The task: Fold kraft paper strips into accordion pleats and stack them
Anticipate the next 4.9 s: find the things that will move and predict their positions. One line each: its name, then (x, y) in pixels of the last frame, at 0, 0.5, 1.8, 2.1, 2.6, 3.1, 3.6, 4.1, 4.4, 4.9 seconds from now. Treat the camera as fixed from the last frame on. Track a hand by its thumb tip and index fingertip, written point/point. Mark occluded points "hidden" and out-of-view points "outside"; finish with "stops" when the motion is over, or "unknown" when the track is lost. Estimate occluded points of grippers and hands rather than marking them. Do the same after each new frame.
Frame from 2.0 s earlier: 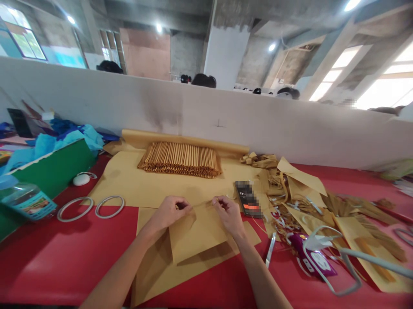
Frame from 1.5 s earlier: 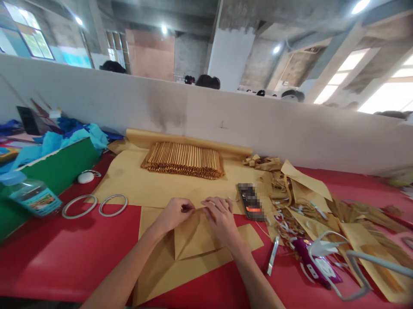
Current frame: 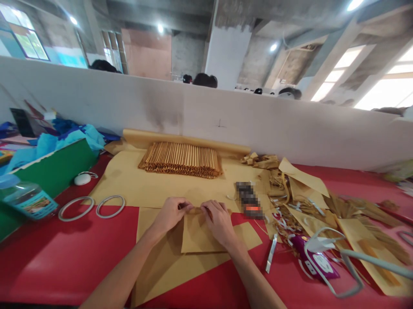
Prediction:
small kraft paper sheet: (201, 230) (197, 223) (191, 226) (190, 229) (196, 213) (192, 227) (191, 228) (189, 230) stops
left hand: (195, 206)/(195, 210) (184, 198)/(183, 203) (181, 209)/(188, 210) (181, 209)/(183, 212) (194, 200)/(191, 208) (200, 216)/(204, 214) (202, 209)/(201, 215) stops
right hand: (203, 208)/(199, 210) (210, 204)/(208, 208) (204, 214)/(198, 212) (199, 215)/(197, 215) (200, 212)/(196, 214) (209, 201)/(208, 197) (207, 204)/(205, 205) (205, 204)/(204, 208) stops

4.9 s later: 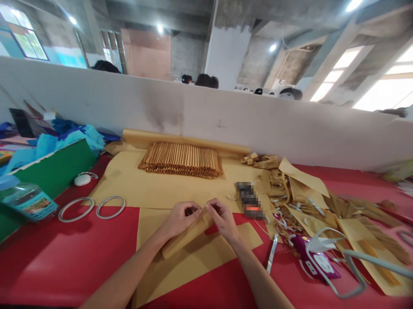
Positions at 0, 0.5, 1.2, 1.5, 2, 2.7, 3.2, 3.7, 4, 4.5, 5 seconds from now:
small kraft paper sheet: (190, 232) (190, 230) (206, 227) (203, 231) (199, 236) (196, 227) (195, 228) (197, 229) (199, 224) stops
left hand: (203, 211)/(202, 216) (203, 212)/(201, 216) (201, 214)/(196, 217) (199, 211)/(198, 217) (196, 212)/(198, 215) (189, 209)/(190, 213) (192, 211)/(194, 212) (191, 210)/(193, 214) (185, 205)/(186, 210) (190, 208)/(193, 208) (191, 211)/(195, 213)
right hand: (207, 205)/(206, 211) (206, 204)/(206, 210) (220, 195)/(219, 200) (219, 196)/(217, 201) (205, 209)/(202, 215) (213, 205)/(210, 210) (205, 210)/(203, 212) (203, 209)/(201, 212) (208, 206)/(206, 210) (205, 208)/(204, 211) (207, 215)/(202, 214)

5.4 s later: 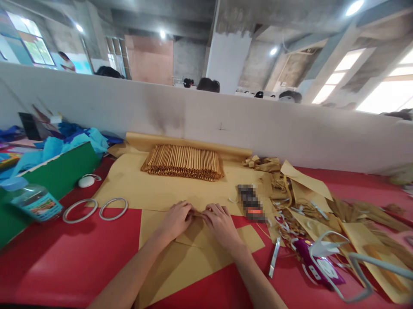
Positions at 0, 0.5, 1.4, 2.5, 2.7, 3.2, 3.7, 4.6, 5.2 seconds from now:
small kraft paper sheet: (196, 228) (195, 228) (204, 218) (193, 241) (193, 242) (196, 246) (196, 249) (194, 250) (192, 253)
left hand: (191, 214)/(195, 215) (194, 215)/(194, 216) (202, 208)/(201, 211) (203, 208)/(208, 212) (205, 210)/(209, 215) (208, 212)/(208, 220) (206, 211)/(204, 223) (206, 214)/(205, 218) (205, 215)/(196, 222)
right hand: (205, 215)/(203, 217) (205, 216)/(203, 218) (213, 207)/(210, 209) (209, 208)/(209, 212) (209, 207)/(209, 212) (208, 207)/(207, 206) (209, 209)/(207, 214) stops

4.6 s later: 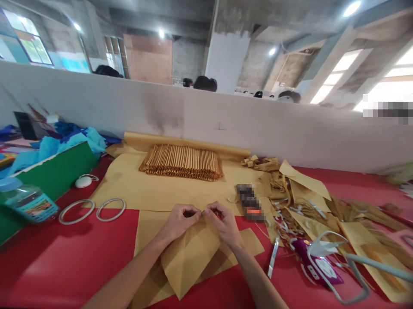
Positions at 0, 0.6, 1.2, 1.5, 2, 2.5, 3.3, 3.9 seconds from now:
small kraft paper sheet: (192, 251) (190, 254) (195, 245) (194, 245) (195, 244) (201, 234) (196, 236) (195, 225)
left hand: (204, 214)/(203, 218) (204, 215)/(194, 222) (204, 218)/(193, 221) (203, 217)/(197, 221) (203, 218)/(194, 223) (200, 216)/(192, 219) (196, 216)/(195, 219) (189, 211)/(189, 214)
right hand: (207, 209)/(205, 213) (206, 209)/(204, 214) (212, 204)/(209, 208) (209, 207)/(208, 211) (210, 210)/(211, 212) (217, 202)/(218, 204) (200, 214)/(198, 217) (216, 206)/(212, 209)

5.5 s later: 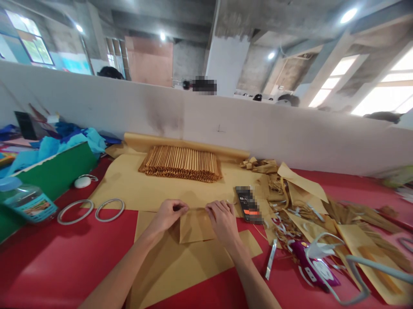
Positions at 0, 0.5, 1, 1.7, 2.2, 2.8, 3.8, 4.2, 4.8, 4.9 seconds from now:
small kraft paper sheet: (197, 226) (196, 229) (201, 231) (194, 223) (194, 226) (195, 226) (198, 213) (204, 220) (204, 225) (204, 226)
left hand: (189, 208)/(188, 210) (192, 210)/(192, 208) (193, 210)/(193, 214) (183, 209)/(187, 209) (184, 214)/(193, 215) (190, 213)/(192, 214) (194, 203)/(193, 211) (197, 206)/(194, 213) (199, 211)/(193, 213) (199, 212)/(191, 214)
right hand: (208, 206)/(206, 211) (201, 211)/(199, 214) (199, 211)/(197, 215) (210, 209)/(205, 209) (207, 216)/(201, 214) (206, 212)/(204, 215) (202, 215)/(198, 204) (207, 207)/(204, 201) (203, 211)/(198, 206) (203, 212)/(198, 207)

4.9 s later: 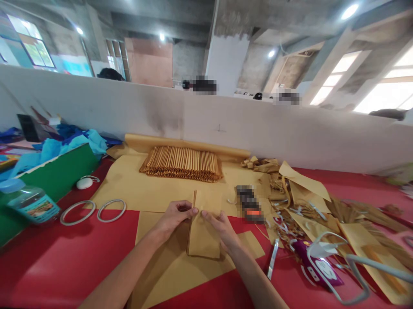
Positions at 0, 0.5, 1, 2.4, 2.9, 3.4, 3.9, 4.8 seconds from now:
small kraft paper sheet: (205, 226) (204, 226) (192, 239) (190, 245) (195, 239) (194, 236) (193, 237) (191, 242)
left hand: (200, 212)/(192, 214) (198, 211)/(187, 214) (203, 221)/(200, 219) (202, 213)/(196, 225) (205, 215)/(199, 223) (200, 209)/(197, 221) (201, 210)/(202, 216) (199, 212)/(199, 216)
right hand: (203, 211)/(199, 207) (206, 210)/(202, 205) (205, 211)/(205, 216) (204, 210)/(206, 212) (208, 206)/(206, 207) (204, 201)/(206, 207) (204, 201)/(203, 208) (201, 206)/(201, 211)

